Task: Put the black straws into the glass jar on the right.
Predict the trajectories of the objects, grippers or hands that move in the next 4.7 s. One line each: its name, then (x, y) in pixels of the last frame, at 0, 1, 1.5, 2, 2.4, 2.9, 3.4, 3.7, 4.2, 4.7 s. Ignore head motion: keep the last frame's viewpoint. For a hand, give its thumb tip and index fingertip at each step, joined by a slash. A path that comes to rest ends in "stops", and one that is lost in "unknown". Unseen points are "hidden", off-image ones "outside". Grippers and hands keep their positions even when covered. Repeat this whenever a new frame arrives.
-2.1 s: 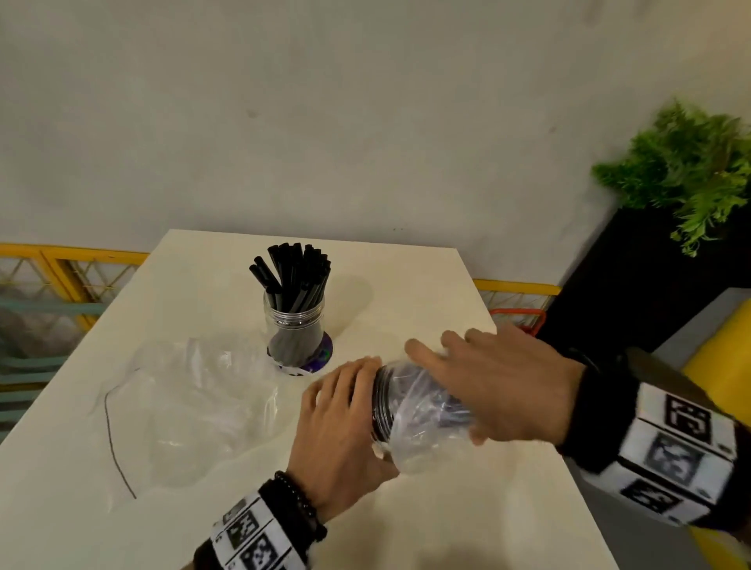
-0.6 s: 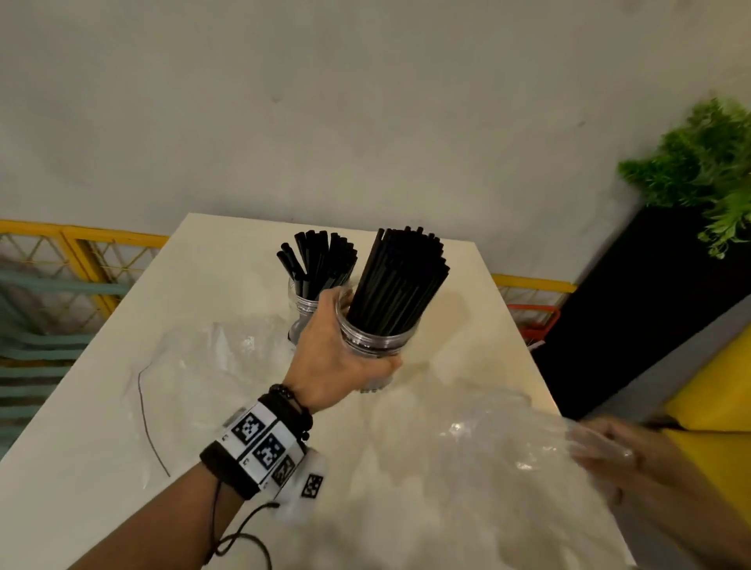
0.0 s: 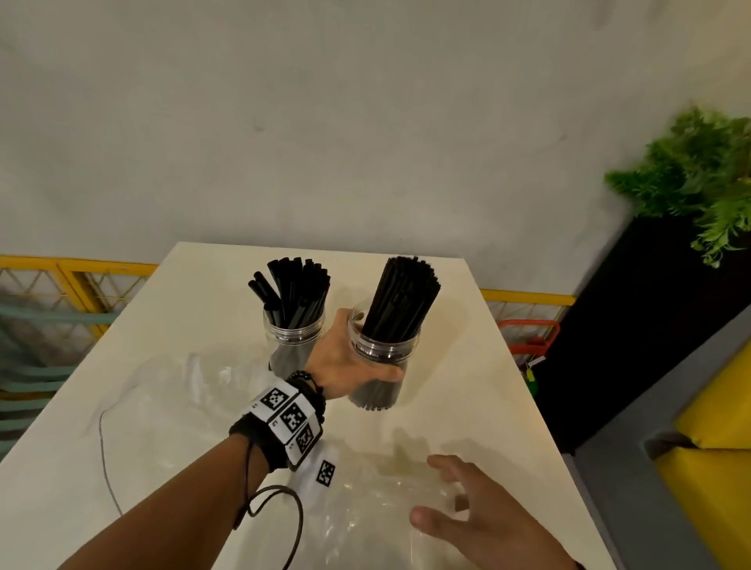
bundle of thin black straws: (399, 303) (387, 328) (382, 327) (378, 321) (394, 313) (389, 315) (376, 316) (395, 318) (389, 322) (396, 322)
right hand: (407, 505)/(420, 450) (371, 306)/(376, 293) (355, 313)/(370, 292) (348, 319)/(365, 286) (390, 278)/(385, 265) (374, 285)/(393, 283) (352, 325)/(356, 285) (386, 288)/(410, 289) (368, 327)/(375, 297) (369, 271)/(389, 286)

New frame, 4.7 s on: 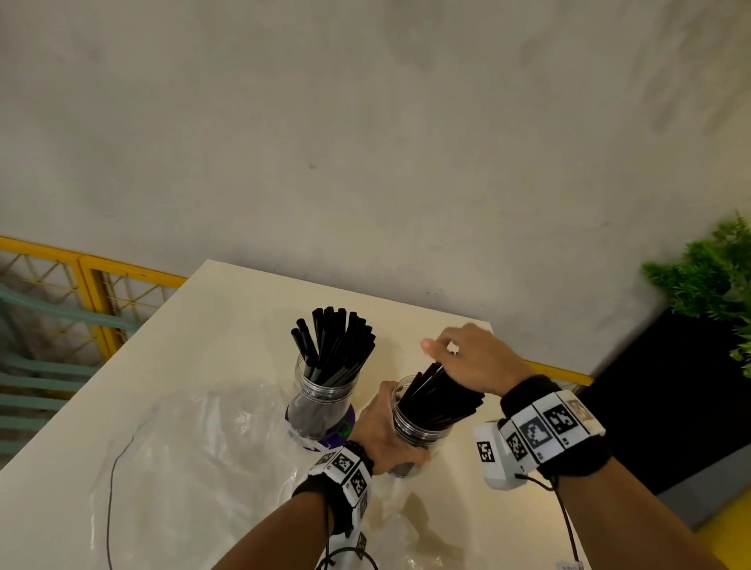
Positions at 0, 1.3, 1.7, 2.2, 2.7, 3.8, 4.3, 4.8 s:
bundle of thin black straws: (437, 397) (437, 399) (433, 387) (426, 386) (440, 390) (428, 386) (439, 384) (428, 379)
right hand: (420, 340)/(435, 356) (423, 352)/(452, 379) (425, 348)/(444, 366) (404, 383)/(418, 353) (432, 326)/(444, 351) (412, 362)/(428, 347) (452, 323)/(447, 330) (413, 361)/(436, 336)

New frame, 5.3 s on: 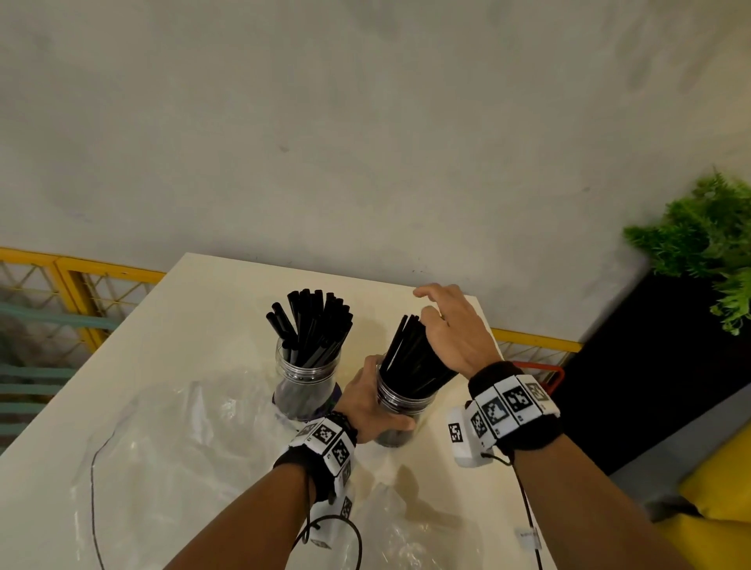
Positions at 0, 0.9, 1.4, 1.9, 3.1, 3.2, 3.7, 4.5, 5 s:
bundle of thin black straws: (415, 357) (423, 362) (412, 367) (420, 364) (430, 351) stops
bundle of thick black straws: (311, 327) (311, 327) (311, 327) (311, 327) (299, 337) (309, 336) (321, 331) (326, 332) (311, 336)
left hand: (414, 424)/(388, 357) (415, 425)/(391, 358) (417, 425)/(392, 358) (417, 427)/(395, 361) (327, 395)/(295, 348) (323, 396)/(295, 346) stops
right hand: (422, 309)/(412, 296) (422, 298)/(429, 321) (405, 336)/(409, 331) (408, 318)/(409, 336) (263, 324)/(281, 304) (287, 298)/(304, 298) (310, 266)/(330, 286) (340, 264)/(332, 269) (289, 313)/(304, 295)

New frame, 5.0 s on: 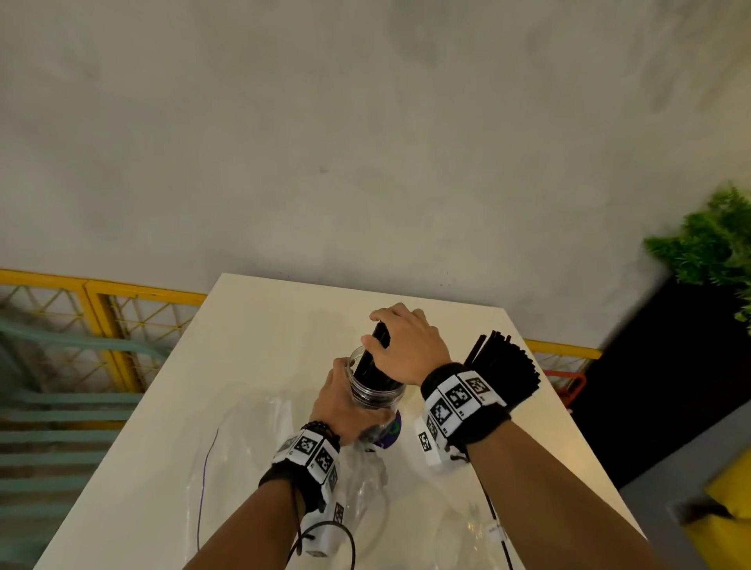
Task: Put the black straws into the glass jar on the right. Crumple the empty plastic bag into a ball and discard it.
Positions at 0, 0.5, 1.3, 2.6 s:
clear plastic bag: (475, 538) (475, 538) (475, 538) (525, 518)
clear plastic bag with dark strip: (264, 461) (264, 461) (264, 461) outside
left hand: (393, 414)/(359, 367) (394, 415)/(354, 361) (338, 541)/(314, 436) outside
right hand: (365, 335)/(372, 317) (399, 306)/(397, 302) outside/(489, 559) outside

